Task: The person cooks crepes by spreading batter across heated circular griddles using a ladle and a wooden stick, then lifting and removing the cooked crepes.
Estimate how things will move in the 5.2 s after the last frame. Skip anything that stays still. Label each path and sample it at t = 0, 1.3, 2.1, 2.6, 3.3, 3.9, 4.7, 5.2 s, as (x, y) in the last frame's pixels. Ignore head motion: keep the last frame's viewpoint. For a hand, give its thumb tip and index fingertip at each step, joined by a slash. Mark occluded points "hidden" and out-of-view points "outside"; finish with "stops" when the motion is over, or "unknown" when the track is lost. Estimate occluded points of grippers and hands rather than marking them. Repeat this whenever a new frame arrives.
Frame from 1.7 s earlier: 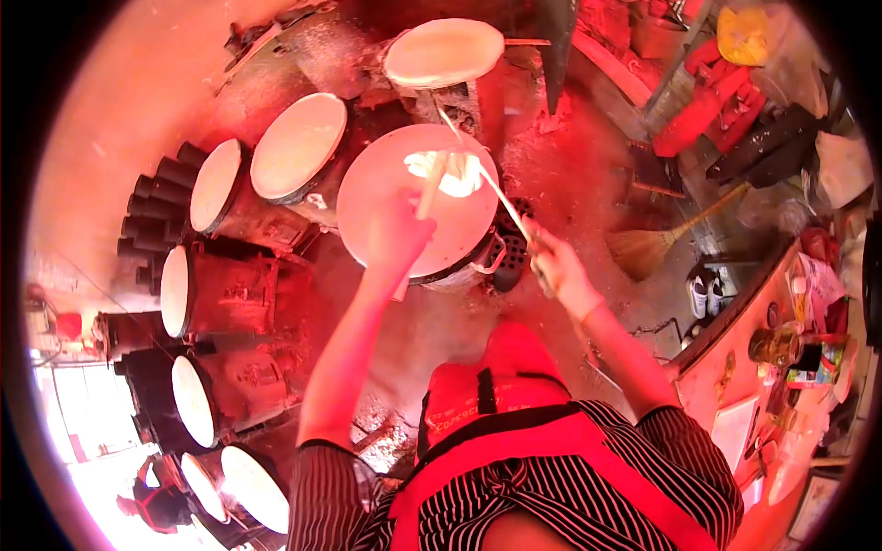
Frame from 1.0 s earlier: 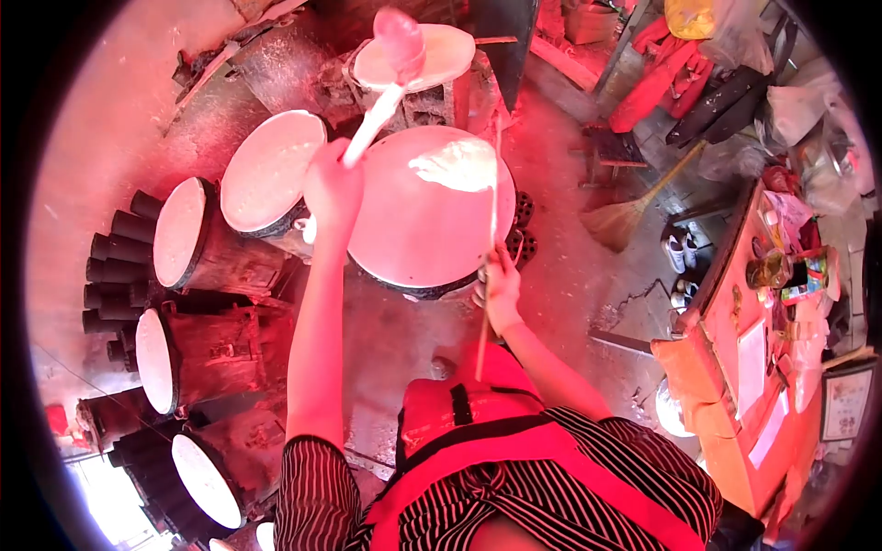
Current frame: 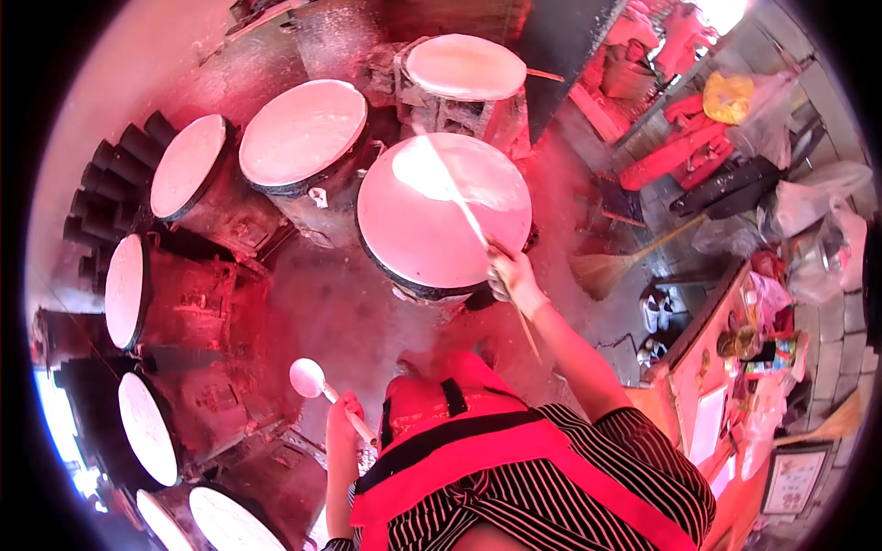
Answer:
long-handled ladle: (335, 399) (410, 479) (295, 465) (298, 459) (359, 415) (418, 382) (417, 315) (408, 291)
flat wooden stick: (475, 229) (515, 245) (341, 246) (431, 301) (481, 292) (537, 283) (523, 274) (523, 298)
left hand: (347, 395)/(346, 398) (436, 482)/(428, 471) (308, 463)/(312, 458) (313, 460)/(314, 452) (379, 417)/(378, 409) (433, 392)/(434, 388) (427, 320)/(426, 327) (414, 301)/(416, 303)
right hand: (490, 247)/(487, 234) (568, 260)/(553, 257) (342, 256)/(350, 240) (431, 307)/(435, 291) (503, 322)/(493, 310) (538, 279)/(533, 268) (534, 304)/(531, 292) (521, 288)/(514, 281)

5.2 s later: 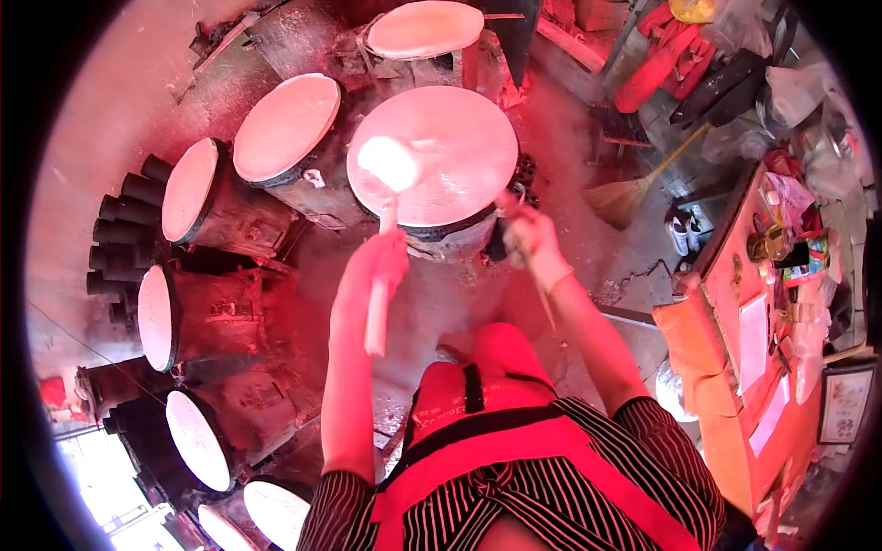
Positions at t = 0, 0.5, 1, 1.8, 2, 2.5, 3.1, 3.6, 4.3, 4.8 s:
long-handled ladle: (387, 227) (303, 324) (192, 304) (170, 176) (189, 140) (227, 80) (268, 83) (220, 110) (196, 221) (210, 257)
flat wooden stick: (513, 220) (477, 256) (235, 209) outside outside (452, 35) (313, 112) (281, 144) (268, 131) (276, 126)
round cooked crepe: (287, 127) (287, 127) (287, 127) (329, 12) (406, 6) (426, 28) stops
left hand: (395, 235)/(398, 237) (309, 326)/(308, 326) (195, 307)/(196, 307) (166, 185)/(171, 178) (182, 153)/(188, 143) (220, 85)/(230, 83) (259, 93)/(260, 91) (213, 122)/(214, 122) (204, 223)/(203, 228) (219, 256)/(225, 255)
right hand: (508, 210)/(500, 206) (481, 285)/(488, 268) (276, 205)/(270, 193) outside outside/(440, 1) (442, 35)/(443, 39) (306, 142)/(316, 124) (278, 143)/(287, 136) (267, 138)/(272, 133) (280, 129)/(283, 128)

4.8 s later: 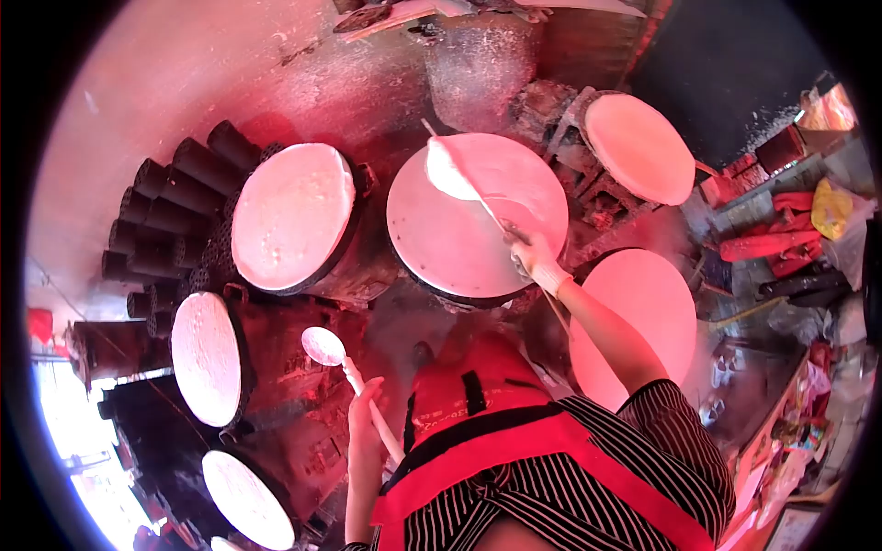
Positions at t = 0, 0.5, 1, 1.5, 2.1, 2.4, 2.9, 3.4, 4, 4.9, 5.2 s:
long-handled ladle: (354, 379) (380, 416) (381, 409) (325, 369) (278, 420) (295, 413) (333, 407) (397, 396) (400, 377) (424, 284) (421, 289)
flat wooden stick: (496, 220) (507, 222) (532, 259) (542, 320) (388, 256) (433, 312) (493, 302) (540, 283) (494, 271) (529, 308) (479, 292)
left hand: (376, 386)/(379, 380) (409, 426)/(408, 409) (402, 412)/(403, 405) (341, 381)/(349, 376) (292, 430)/(296, 421) (309, 425)/(315, 415) (349, 420)/(354, 406) (414, 407)/(420, 396) (412, 390)/(413, 392) (433, 290)/(430, 288) (434, 288)/(434, 291)
right hand: (508, 236)/(501, 226) (542, 238)/(528, 227) (586, 284)/(571, 278) (549, 372)/(544, 361) (378, 259)/(387, 249) (430, 326)/(436, 313) (495, 323)/(491, 319) (550, 296)/(542, 287) (493, 286)/(494, 274) (524, 340)/(531, 326) (487, 336)/(487, 317)

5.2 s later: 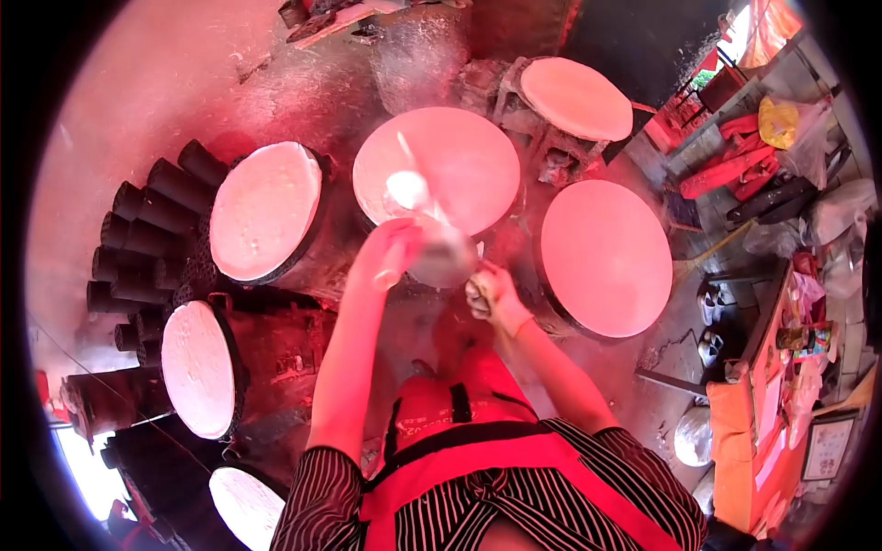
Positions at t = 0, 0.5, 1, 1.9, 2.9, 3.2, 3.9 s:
long-handled ladle: (400, 229) (352, 334) (271, 413) (207, 257) (234, 170) (250, 194) (194, 302)
flat wooden stick: (455, 231) (515, 264) (254, 306) outside (538, 142) (351, 191) (278, 238)
round cooked crepe: (265, 211) (265, 211) (265, 211) outside (577, 110) stops
left hand: (412, 225)/(412, 229) (358, 336)/(357, 339) (276, 419)/(280, 414) (202, 268)/(208, 253) (236, 169)/(240, 169) (253, 200)/(249, 199) (193, 303)/(197, 296)
right hand: (471, 271)/(467, 255) (513, 287)/(512, 267) (305, 312)/(308, 300) outside (536, 132)/(526, 134) (358, 214)/(359, 210) (271, 246)/(282, 239)

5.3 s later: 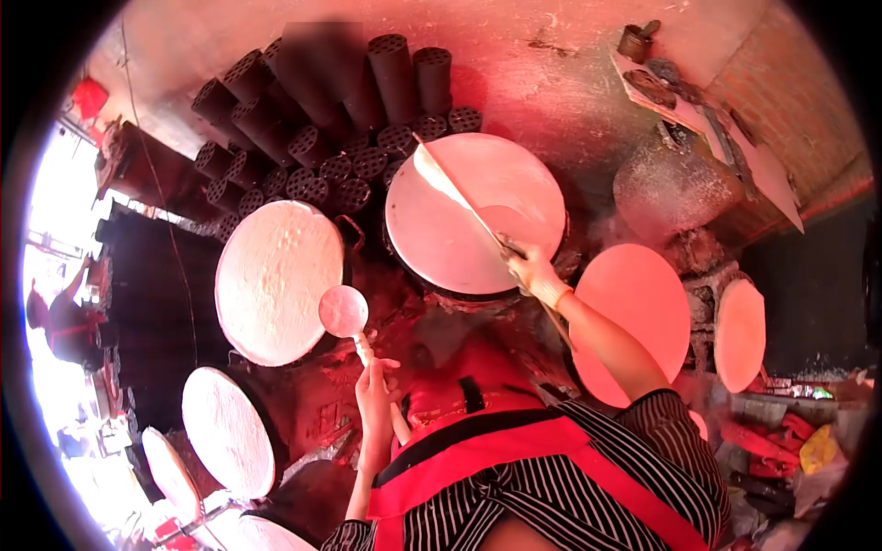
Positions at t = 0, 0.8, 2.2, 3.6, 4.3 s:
long-handled ladle: (365, 353) (425, 413) (288, 435) (439, 414) (410, 412)
flat wooden stick: (489, 231) (536, 204) (390, 311) (521, 316) (493, 307)
left hand: (375, 357)/(395, 366) (434, 414)/(452, 415) (297, 448)/(314, 454) (447, 426)/(464, 431) (419, 428)/(424, 425)
right hand: (501, 251)/(496, 236) (557, 229)/(540, 222) (389, 320)/(387, 311) (536, 336)/(527, 322) (493, 323)/(496, 304)

